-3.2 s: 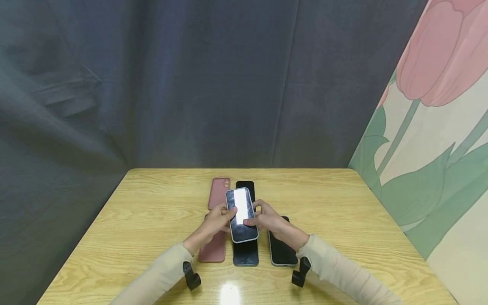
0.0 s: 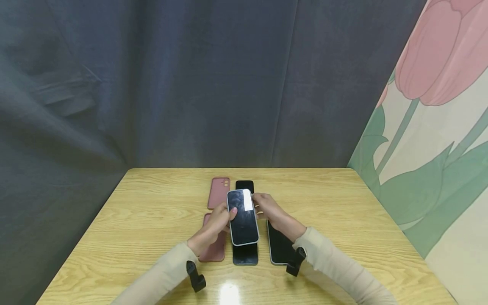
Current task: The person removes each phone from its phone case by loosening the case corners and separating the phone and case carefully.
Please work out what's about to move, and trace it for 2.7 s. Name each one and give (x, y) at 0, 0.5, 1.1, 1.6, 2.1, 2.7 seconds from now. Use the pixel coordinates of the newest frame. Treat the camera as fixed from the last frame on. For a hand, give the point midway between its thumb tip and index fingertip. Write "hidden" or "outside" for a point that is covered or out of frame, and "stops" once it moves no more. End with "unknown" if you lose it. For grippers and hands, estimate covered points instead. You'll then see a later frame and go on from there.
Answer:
black smartphone: (242, 217) (240, 212) (238, 206) stops
light blue phone case: (242, 218) (240, 212) (238, 207) stops
left hand: (241, 209) (237, 205) (236, 200) stops
right hand: (255, 199) (254, 203) (254, 210) stops

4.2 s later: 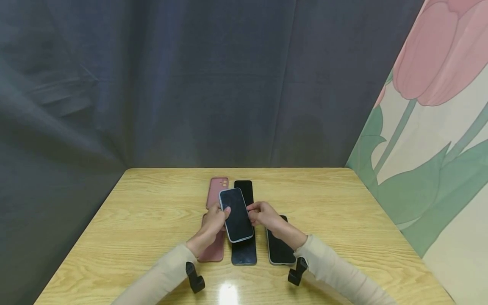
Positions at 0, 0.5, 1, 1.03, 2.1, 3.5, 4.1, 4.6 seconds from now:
black smartphone: (236, 215) (235, 214) (237, 213) (237, 213) (238, 208) (253, 201) (270, 195) (287, 194)
right hand: (253, 212) (252, 212) (253, 210) (253, 210) (254, 204) (268, 197) (285, 193) (302, 192)

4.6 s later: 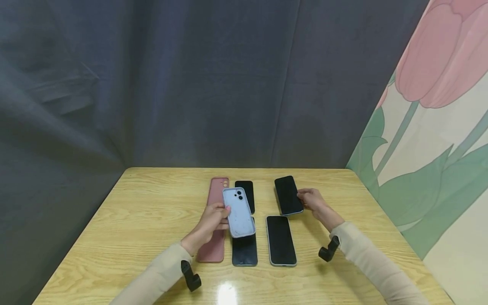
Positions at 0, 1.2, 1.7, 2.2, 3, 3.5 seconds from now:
black smartphone: (288, 195) (298, 198) stops
light blue phone case: (239, 213) (240, 215) (241, 214) (244, 211) (252, 204) (258, 196)
left hand: (236, 208) (236, 209) (238, 208) (240, 203) (249, 198) (254, 190)
right hand: (303, 193) (313, 200) (315, 199) (316, 200) (314, 202) (305, 212)

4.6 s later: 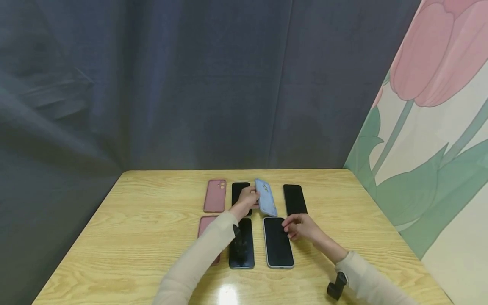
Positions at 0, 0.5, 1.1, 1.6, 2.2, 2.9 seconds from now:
left hand: (263, 190) (264, 191) (266, 190) (266, 189) (264, 201) (263, 214)

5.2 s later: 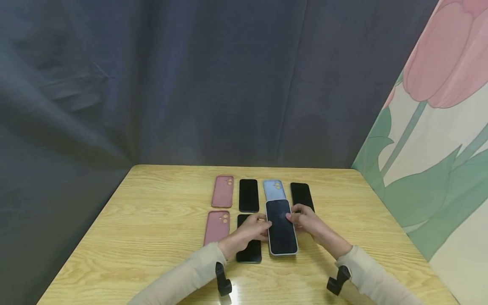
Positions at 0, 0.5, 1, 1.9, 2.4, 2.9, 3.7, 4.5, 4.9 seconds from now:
black smartphone: (281, 227) (276, 223) (279, 225) (273, 220) (273, 218) (269, 215) (265, 206) stops
light blue phone case: (281, 228) (276, 224) (279, 226) (273, 221) (273, 218) (269, 216) (265, 207) stops
left hand: (276, 221) (278, 219) (283, 219) (275, 213) (274, 213) (270, 209) (266, 201) stops
right hand: (293, 215) (287, 210) (286, 203) (285, 197) (283, 196) (281, 198) (282, 212) stops

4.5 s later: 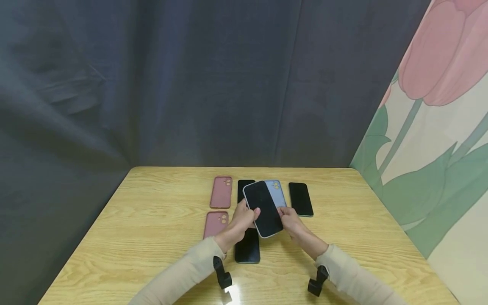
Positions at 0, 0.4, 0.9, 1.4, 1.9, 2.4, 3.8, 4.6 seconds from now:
black smartphone: (263, 208) (261, 207) (260, 209) (261, 212) (263, 214) (261, 215) (263, 217) (275, 216)
light blue phone case: (263, 209) (261, 208) (260, 210) (261, 213) (263, 214) (261, 216) (262, 218) (256, 218)
left hand: (265, 204) (262, 203) (261, 204) (263, 206) (265, 208) (263, 209) (260, 211) (260, 212)
right hand: (281, 215) (281, 215) (277, 216) (280, 208) (280, 209) (277, 209) (276, 210) (288, 208)

